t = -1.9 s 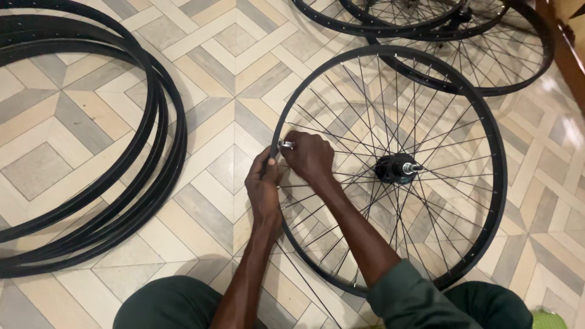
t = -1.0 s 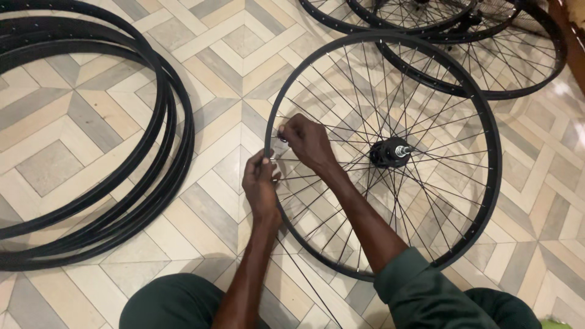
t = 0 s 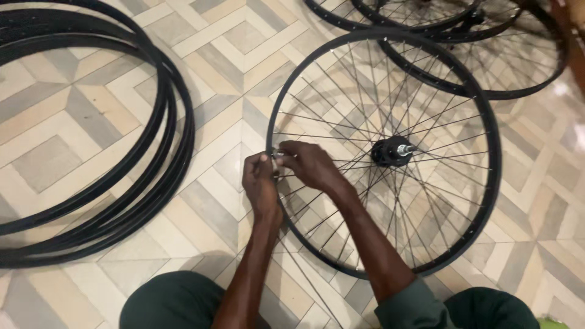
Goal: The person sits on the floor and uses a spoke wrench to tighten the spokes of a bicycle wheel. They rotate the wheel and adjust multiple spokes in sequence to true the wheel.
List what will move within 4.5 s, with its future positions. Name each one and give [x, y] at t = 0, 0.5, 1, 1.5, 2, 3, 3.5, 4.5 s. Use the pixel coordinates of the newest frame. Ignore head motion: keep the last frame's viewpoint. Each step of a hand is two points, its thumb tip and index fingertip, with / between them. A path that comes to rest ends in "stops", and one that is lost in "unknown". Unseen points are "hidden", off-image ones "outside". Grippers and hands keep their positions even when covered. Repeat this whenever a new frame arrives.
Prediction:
round silver spoke wrench: [278, 154] [278, 154] [278, 155] [279, 156] [281, 154] [290, 131] [284, 155] [284, 153]
right hand: [275, 159]/[278, 144] [271, 156]/[275, 146] [280, 165]/[286, 153] [279, 163]/[287, 151] [281, 153]/[288, 150] [289, 142]/[295, 136] [290, 159]/[283, 142] [282, 168]/[290, 148]

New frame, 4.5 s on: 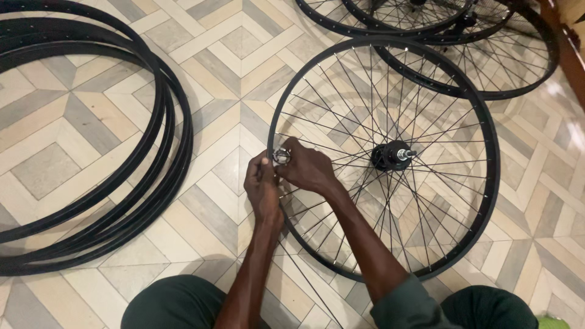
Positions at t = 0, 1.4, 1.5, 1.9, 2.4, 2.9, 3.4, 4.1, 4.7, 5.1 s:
round silver spoke wrench: [282, 156] [282, 156] [284, 157] [297, 169] [285, 176] [280, 153] [282, 141] [285, 139] [293, 141] [297, 159]
right hand: [280, 171]/[288, 151] [278, 162]/[288, 156] [282, 158]/[296, 158] [295, 184]/[293, 162] [285, 187]/[281, 169] [284, 154]/[288, 147] [284, 143]/[287, 136] [280, 138]/[289, 136] [291, 143]/[301, 142] [292, 170]/[294, 150]

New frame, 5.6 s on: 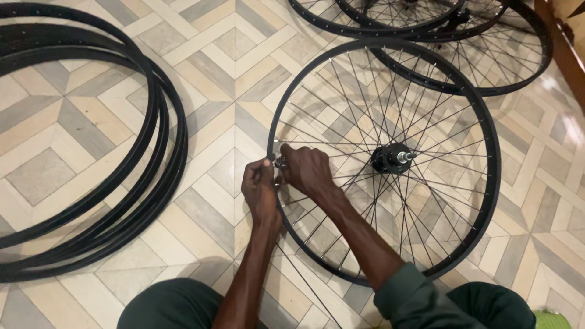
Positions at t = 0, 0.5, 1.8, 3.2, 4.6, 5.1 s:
round silver spoke wrench: [279, 162] [280, 165] [284, 180] [282, 152] [285, 140] [290, 157]
right hand: [284, 165]/[288, 155] [277, 171]/[285, 167] [284, 189]/[282, 171] [276, 154]/[287, 152] [285, 149]/[290, 140] [287, 168]/[291, 146]

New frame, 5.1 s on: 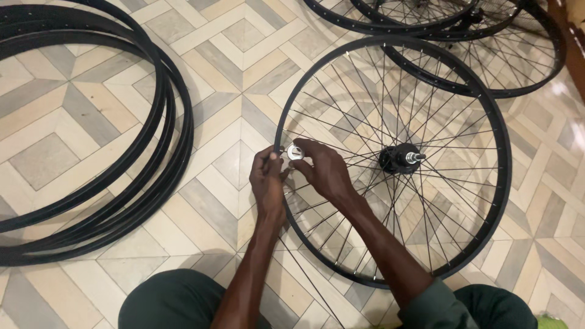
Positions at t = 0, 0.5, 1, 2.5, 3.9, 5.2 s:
round silver spoke wrench: [295, 152] [289, 154] [288, 153] [286, 154] stops
right hand: [292, 163]/[297, 141] [286, 161]/[291, 155] [283, 159]/[301, 148] [284, 153]/[293, 155] [286, 155]/[289, 140] [286, 161]/[287, 154]

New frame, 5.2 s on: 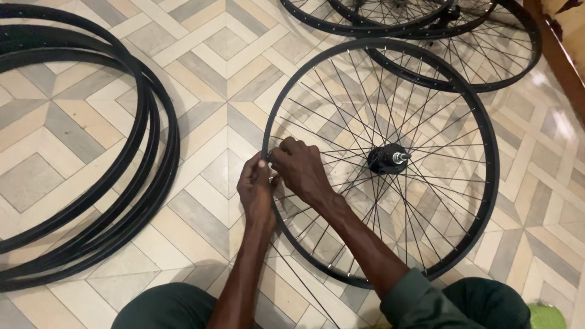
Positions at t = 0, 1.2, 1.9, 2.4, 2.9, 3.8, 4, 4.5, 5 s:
round silver spoke wrench: [272, 156] [281, 159] [274, 148] [275, 153] [275, 158] [287, 148] [292, 170] [280, 171] [276, 162]
right hand: [276, 166]/[277, 160] [276, 163]/[280, 158] [278, 151]/[278, 145] [277, 152]/[275, 140] [272, 159]/[271, 152] [283, 157]/[291, 151] [285, 181]/[287, 158] [275, 185]/[281, 164] [276, 174]/[278, 169]

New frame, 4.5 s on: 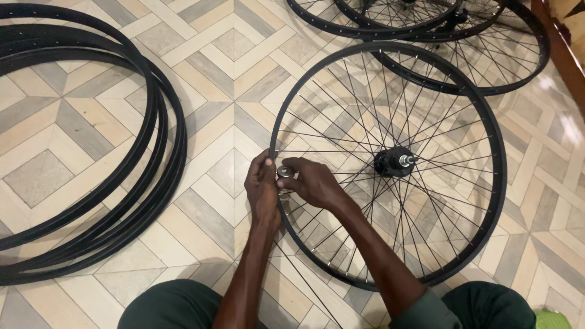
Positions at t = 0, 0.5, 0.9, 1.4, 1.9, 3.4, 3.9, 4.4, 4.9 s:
round silver spoke wrench: [285, 172] [281, 162] [281, 147] [291, 144] [293, 167] [288, 137] [296, 155] [286, 156] [285, 157]
left hand: [269, 161]/[272, 153] [271, 159]/[274, 150] [269, 161]/[273, 154] [269, 161]/[272, 156] [268, 162]/[270, 165] [276, 160]/[276, 152] stops
right hand: [280, 185]/[286, 165] [281, 174]/[284, 169] [278, 144]/[282, 151] [290, 137]/[299, 143] [289, 177]/[290, 161] [291, 138]/[296, 135] [298, 150]/[301, 142] [290, 157]/[295, 149] [287, 165]/[293, 153]

